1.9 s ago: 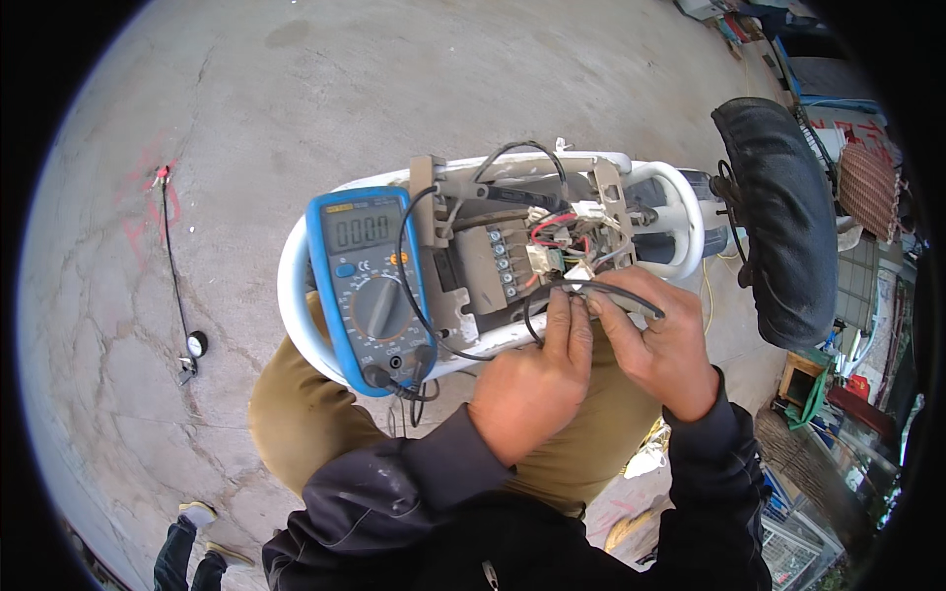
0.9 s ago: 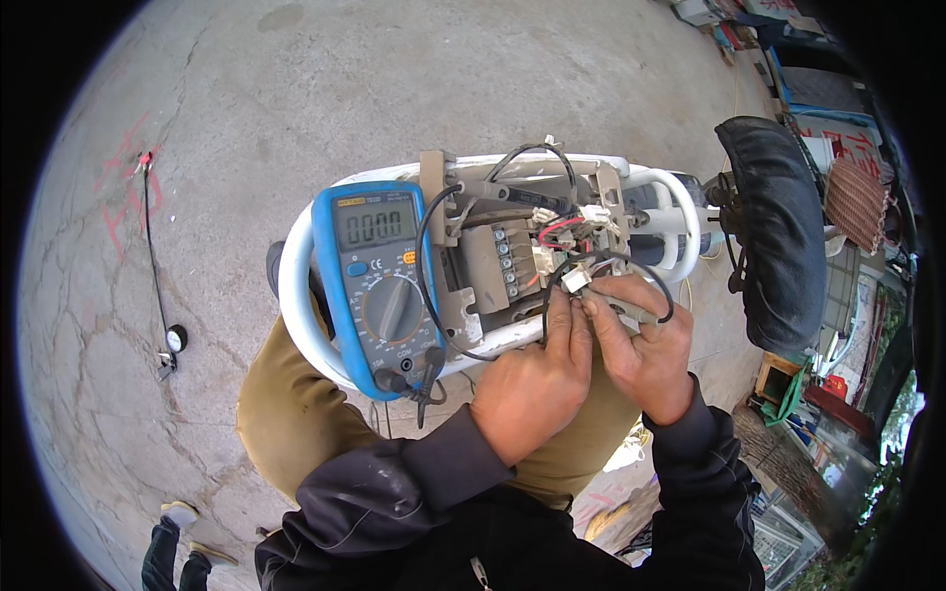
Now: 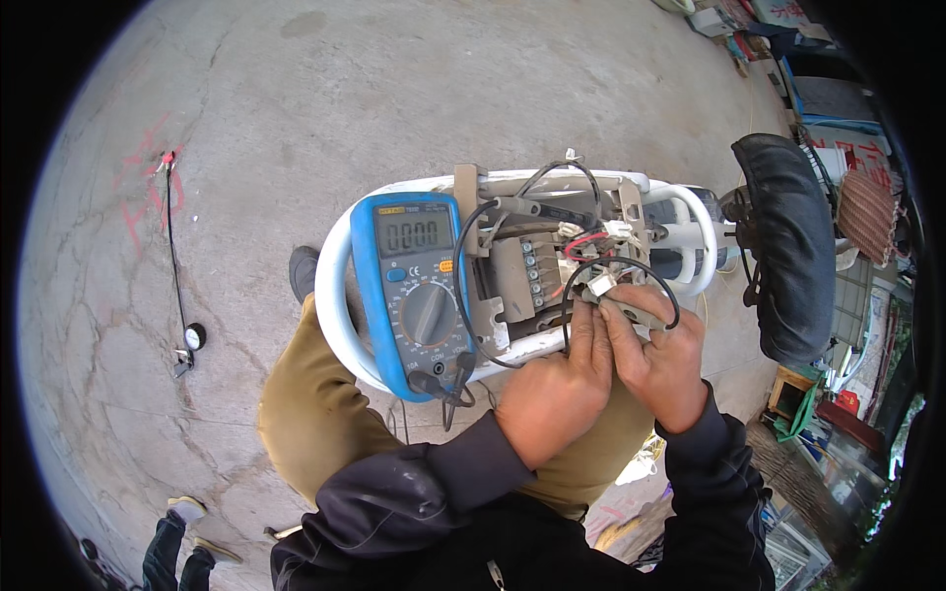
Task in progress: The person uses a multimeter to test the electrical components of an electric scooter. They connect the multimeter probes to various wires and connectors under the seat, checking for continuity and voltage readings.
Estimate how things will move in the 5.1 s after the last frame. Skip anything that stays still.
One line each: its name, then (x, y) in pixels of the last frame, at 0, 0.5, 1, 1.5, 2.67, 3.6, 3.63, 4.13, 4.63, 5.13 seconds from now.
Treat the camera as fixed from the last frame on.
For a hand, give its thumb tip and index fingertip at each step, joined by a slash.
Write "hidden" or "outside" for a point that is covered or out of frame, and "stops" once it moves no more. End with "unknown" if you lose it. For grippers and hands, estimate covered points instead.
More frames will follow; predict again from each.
gray multimeter probe with black lead: (633, 312) (627, 310) (633, 302) (633, 300) (574, 286) (559, 263) (555, 260) (545, 252) (552, 261) (547, 255)
left hand: (582, 363)/(585, 318) (580, 363)/(585, 316) (582, 365)/(589, 316) (584, 369)/(591, 315) (564, 360)/(570, 304) (559, 344)/(574, 288) (557, 344)/(573, 288) (553, 339)/(574, 291) (546, 341)/(567, 295) (539, 340)/(558, 288)
right hand: (609, 313)/(613, 295) (604, 310)/(609, 291) (604, 306)/(607, 292) (606, 302)/(610, 290) (567, 297)/(586, 290) (547, 277)/(571, 265) (544, 275)/(570, 262) (538, 264)/(556, 247) (544, 271)/(564, 261) (541, 272)/(565, 265)

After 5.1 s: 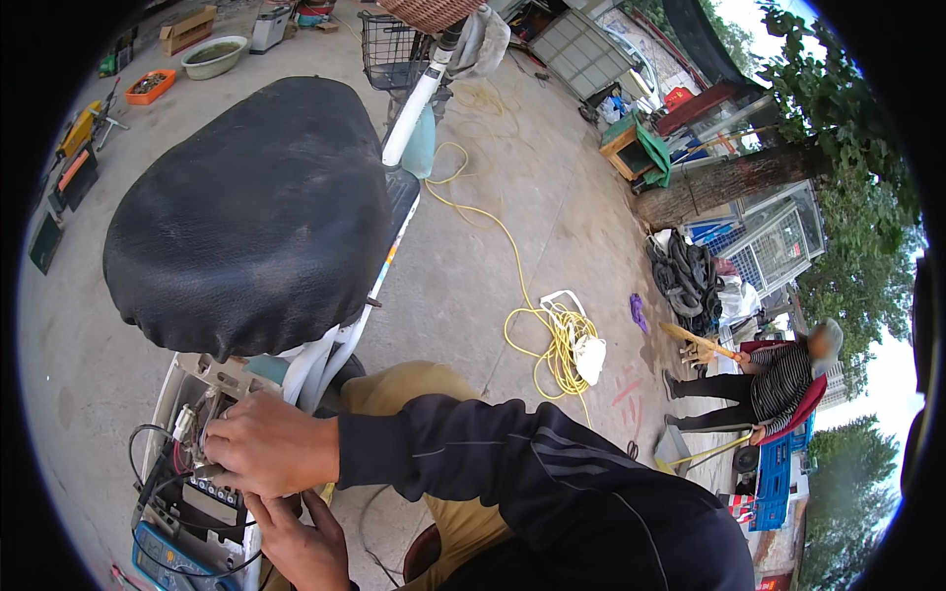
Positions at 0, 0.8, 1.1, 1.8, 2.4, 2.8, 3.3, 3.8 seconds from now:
gray multimeter probe with black lead: (211, 471) (214, 466) (246, 438) (258, 448) (265, 443) (263, 448) (264, 456) (276, 456)
left hand: (296, 494)/(251, 465) (305, 490)/(263, 462) (334, 488)/(292, 463) (321, 497)/(290, 478) (326, 495)/(296, 476) (332, 497)/(297, 471) (336, 499)/(293, 464) (339, 501)/(302, 468)
right hand: (222, 483)/(229, 456) (229, 477)/(228, 455) (251, 464)/(236, 449) (261, 469)/(243, 455) (266, 462)/(249, 451) (268, 468)/(247, 454) (271, 473)/(248, 458) (279, 475)/(259, 456)

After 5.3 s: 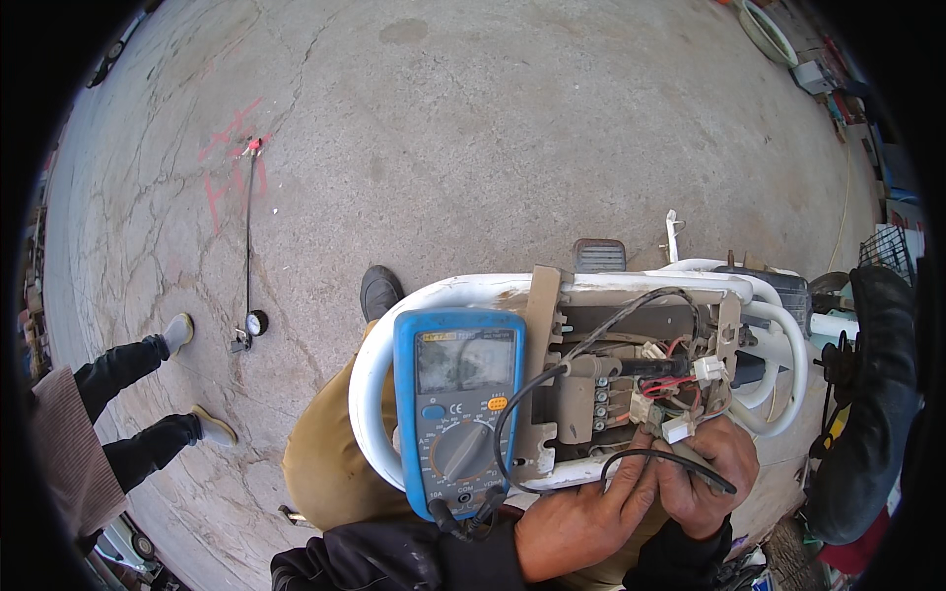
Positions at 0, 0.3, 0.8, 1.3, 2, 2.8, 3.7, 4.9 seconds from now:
gray multimeter probe with black lead: (693, 460) (694, 458) (696, 460) (694, 455) (695, 450) (695, 447) (688, 445) (651, 339)
left hand: (631, 497)/(637, 465) (625, 499)/(640, 466) (617, 499)/(639, 462) (616, 498)/(647, 454) (619, 495)/(647, 455) (621, 497)/(648, 450) (616, 491)/(648, 444) (616, 413)/(622, 350)
right hand: (646, 451)/(684, 441) (652, 449)/(681, 435) (657, 447)/(679, 430) (647, 444)/(682, 438) (652, 443)/(690, 438) (655, 442)/(684, 432) (646, 434)/(678, 429) (626, 347)/(640, 332)

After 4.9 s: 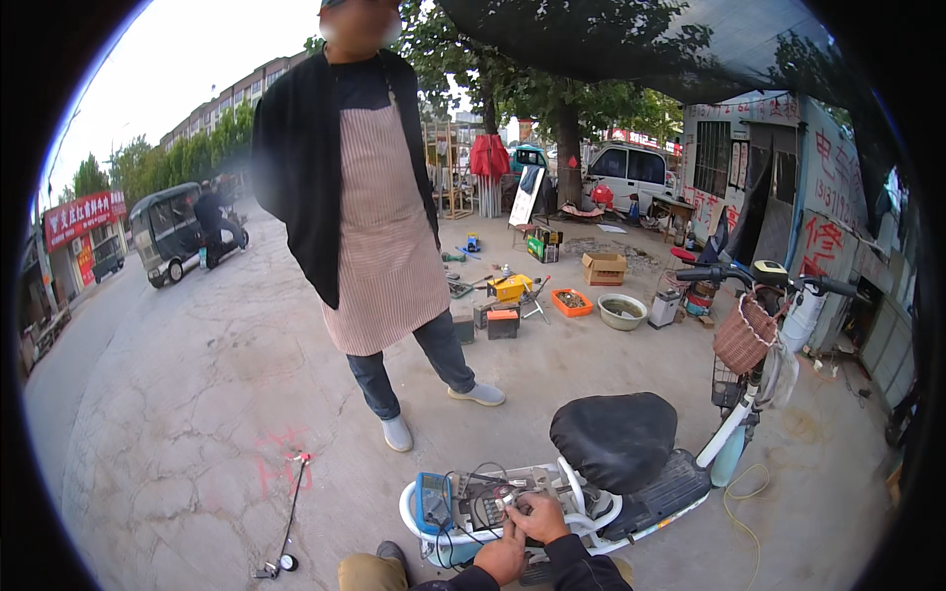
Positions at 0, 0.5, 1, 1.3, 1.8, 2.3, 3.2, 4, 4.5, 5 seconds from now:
gray multimeter probe with black lead: (520, 505) (512, 505) (527, 512) (542, 510) (544, 508) (546, 510) (541, 514) (539, 519) stops
left hand: (531, 557)/(515, 520) (521, 556)/(508, 517) (526, 565)/(521, 531) (530, 557)/(528, 529) (527, 552)/(528, 524) (530, 553)/(528, 527) (532, 556)/(529, 532) (530, 564)/(532, 545) stops
right hand: (507, 509)/(517, 507) (500, 506)/(510, 505) (513, 513)/(527, 515) (524, 517)/(530, 514) (529, 515)/(535, 513) (531, 516)/(536, 513) (525, 519)/(531, 516) (524, 527)/(528, 515) stops

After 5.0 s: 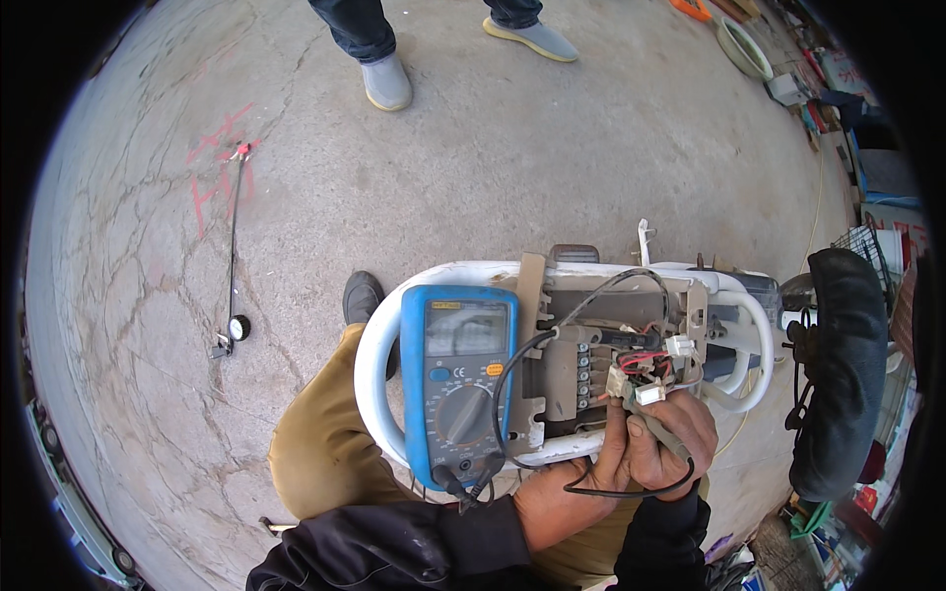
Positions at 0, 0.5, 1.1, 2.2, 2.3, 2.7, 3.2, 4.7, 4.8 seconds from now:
gray multimeter probe with black lead: (661, 433) (661, 433) (663, 431) (675, 421) (675, 421) (676, 421) (668, 429) stops

